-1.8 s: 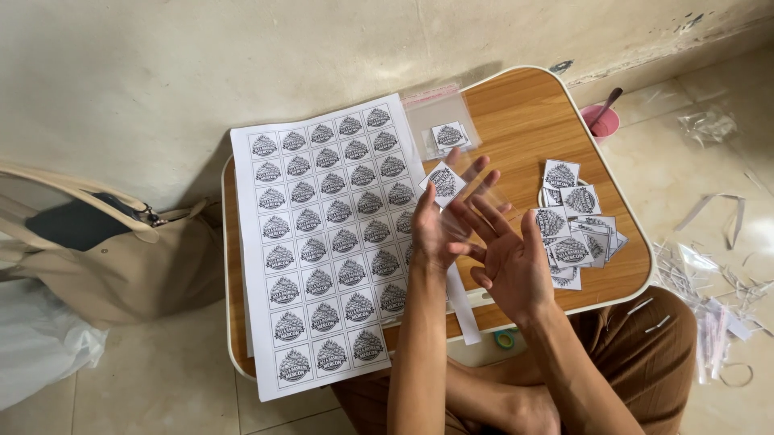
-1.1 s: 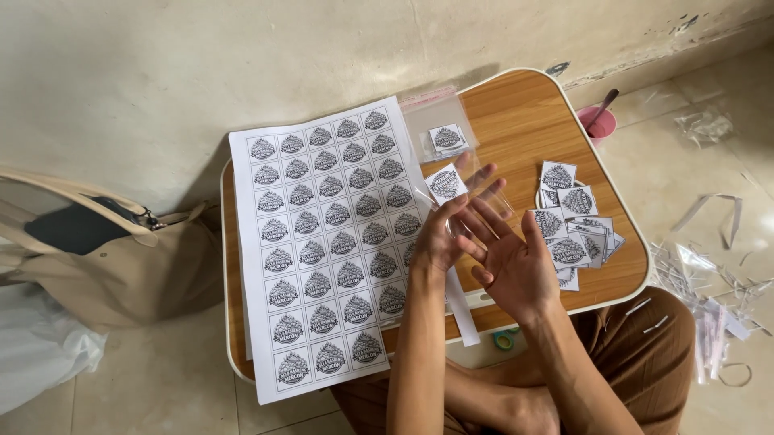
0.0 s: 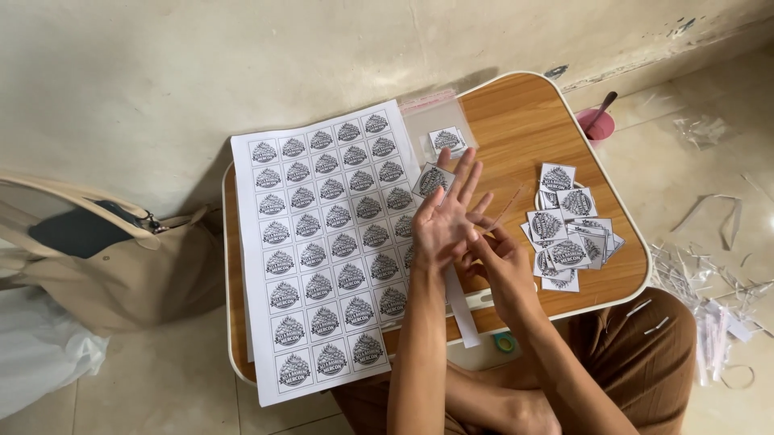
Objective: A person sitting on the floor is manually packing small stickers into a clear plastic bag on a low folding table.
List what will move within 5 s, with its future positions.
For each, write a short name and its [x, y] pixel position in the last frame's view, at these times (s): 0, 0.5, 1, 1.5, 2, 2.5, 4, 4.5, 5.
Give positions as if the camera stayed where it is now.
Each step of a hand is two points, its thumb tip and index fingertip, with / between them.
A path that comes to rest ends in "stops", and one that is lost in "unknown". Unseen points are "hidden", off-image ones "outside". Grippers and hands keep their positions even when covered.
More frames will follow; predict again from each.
clear plastic bag with a sticker inside: [463, 203] [476, 203] [494, 212] [492, 185] [521, 174] [509, 169] [439, 126] stops
left hand: [437, 182]/[444, 149] [443, 180]/[457, 149] [461, 185]/[459, 168] [445, 180]/[443, 169] [497, 193]/[493, 183] [506, 196]/[504, 194] [432, 184]/[442, 169] [432, 186]/[447, 172] [432, 188]/[451, 174]
right hand: [473, 234]/[470, 216] [483, 224]/[473, 220] [520, 224]/[512, 227] [505, 218]/[505, 209] [560, 184]/[558, 184] [547, 197]/[544, 200] [477, 126]/[475, 130] [473, 149]/[454, 134] [452, 164]/[432, 148]

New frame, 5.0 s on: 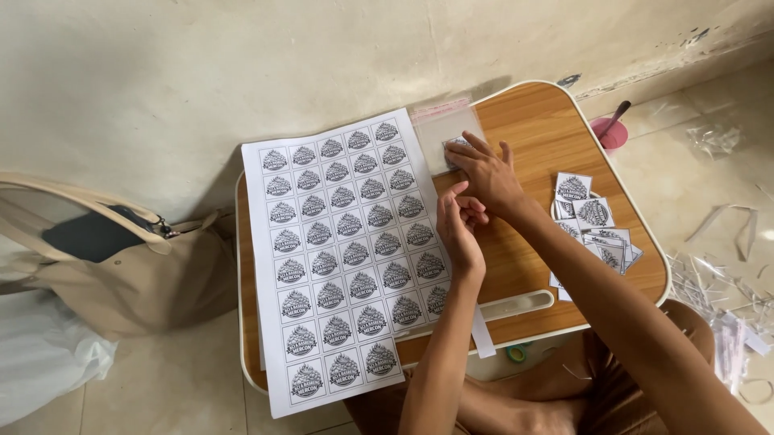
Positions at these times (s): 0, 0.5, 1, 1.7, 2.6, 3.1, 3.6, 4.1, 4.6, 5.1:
clear self-seal plastic bag: hidden hidden hidden [732, 352] outside [742, 235] [614, 194] [540, 194] [561, 196] [538, 195]
left hand: [446, 197]/[466, 183] [445, 196]/[463, 183] [466, 198]/[479, 187] [468, 200]/[481, 190] [473, 200]/[486, 191] [481, 200]/[493, 192] [488, 199]/[518, 183] [522, 210]/[527, 202] [529, 215]/[530, 205] [545, 220]/[538, 204]
right hand: [465, 173]/[445, 157] [508, 151]/[488, 133] [754, 263]/outside [692, 349]/[700, 342] [765, 302]/[773, 305] [761, 244]/[773, 251] [648, 199]/[653, 197] [583, 215]/[569, 208] [590, 212]/[584, 214] [575, 211]/[575, 206]

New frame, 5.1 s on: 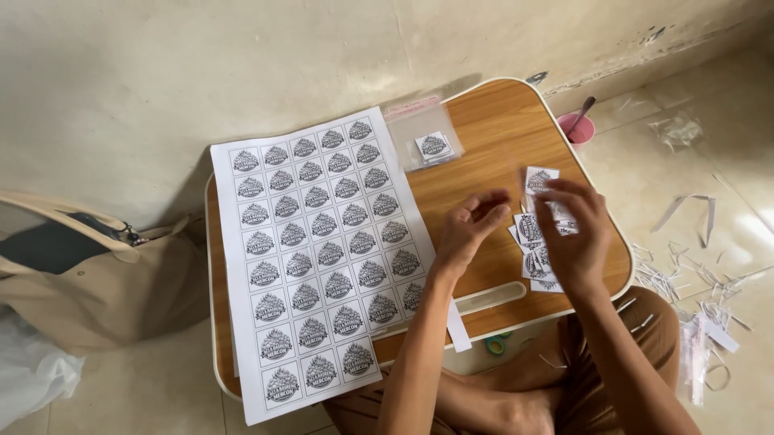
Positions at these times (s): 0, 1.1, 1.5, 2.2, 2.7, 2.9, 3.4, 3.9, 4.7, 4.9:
clear self-seal plastic bag: [504, 185] [495, 169] [504, 193] [496, 170] [510, 183] [534, 171] [486, 207] [481, 202] [454, 197] [453, 194]
left hand: [512, 209]/[506, 194] [511, 200]/[507, 196] [504, 203]/[509, 203] [495, 193]/[499, 210] [515, 213]/[517, 190] [507, 220]/[513, 168] [467, 190]/[466, 167] [469, 192]/[463, 164] [441, 182]/[426, 158] [443, 183]/[432, 157]
right hand: [539, 199]/[538, 193] [504, 219]/[519, 201] [531, 196]/[536, 194] [497, 238]/[491, 222] [546, 199]/[529, 189] [541, 200]/[530, 195] [522, 208]/[497, 206] [505, 210]/[493, 204] [478, 194]/[457, 179] [496, 185]/[453, 174]

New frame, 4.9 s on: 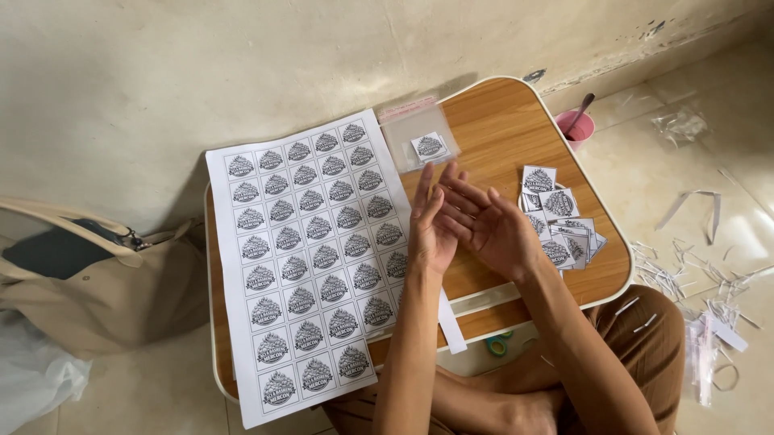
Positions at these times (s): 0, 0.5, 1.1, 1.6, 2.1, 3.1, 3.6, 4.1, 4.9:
left hand: [441, 189]/[430, 163] [469, 197]/[465, 167] [495, 196]/[485, 206] [456, 194]/[469, 168] [444, 192]/[445, 164] [434, 185]/[440, 167] [429, 196]/[431, 168] [426, 189]/[432, 170] [427, 190]/[434, 169]
right hand: [494, 190]/[451, 179] [520, 182]/[460, 172] [530, 179]/[470, 164] [532, 177]/[475, 162] [513, 183]/[453, 178] [513, 201]/[460, 203] [577, 237]/[575, 221] [535, 236]/[552, 225] [531, 248]/[557, 212]

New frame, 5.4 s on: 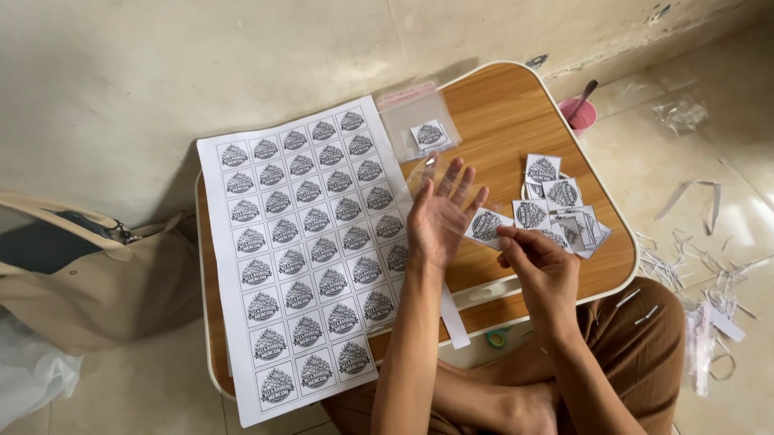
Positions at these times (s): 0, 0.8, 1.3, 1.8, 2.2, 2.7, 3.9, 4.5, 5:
clear self-seal plastic bag: [447, 198] [449, 200] [448, 200] [455, 198] [463, 200] [467, 202] [477, 206] [476, 212] [479, 220]
square white logo sticker: [489, 227] [459, 207] [458, 213] [459, 201] [454, 195] [462, 194] [464, 187] [464, 195] [472, 192]
left hand: [426, 178]/[436, 154] [432, 182]/[444, 154] [427, 180]/[443, 151] [438, 184]/[462, 149] [451, 189]/[471, 154] [446, 182]/[468, 150] [472, 189]/[485, 156] [438, 176]/[453, 148] [439, 178]/[461, 154]
right hand: [501, 242]/[502, 230] [489, 225]/[479, 214] [531, 234]/[502, 222] [522, 231]/[483, 212] [522, 223]/[478, 205] [525, 219]/[478, 211] [519, 211]/[484, 205] [517, 223]/[474, 211] [516, 223]/[475, 208]

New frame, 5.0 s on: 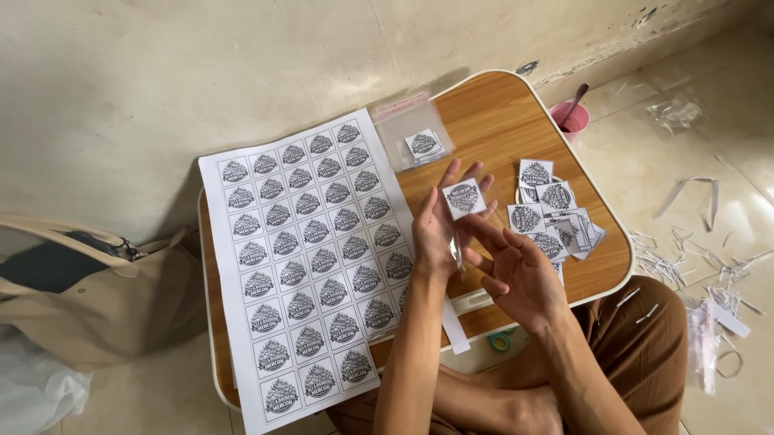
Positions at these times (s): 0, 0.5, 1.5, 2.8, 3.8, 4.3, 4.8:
clear self-seal plastic bag: [473, 225] [473, 218] [477, 209] [520, 184] [495, 121] [408, 128] [410, 133]
square white logo sticker: [463, 198] [460, 190] [454, 181] [518, 213] [513, 146] [418, 135] [421, 142]
left hand: [432, 185]/[453, 160] [432, 185]/[453, 160] [419, 179]/[446, 154] [487, 192]/[482, 174] [456, 183]/[462, 187] [429, 186]/[457, 199] [429, 187]/[455, 196]
right hand: [509, 228]/[469, 214] [514, 224]/[472, 211] [496, 225]/[513, 200] [548, 183]/[547, 177] [528, 152]/[536, 139] [432, 133]/[442, 125] [438, 134]/[442, 132]

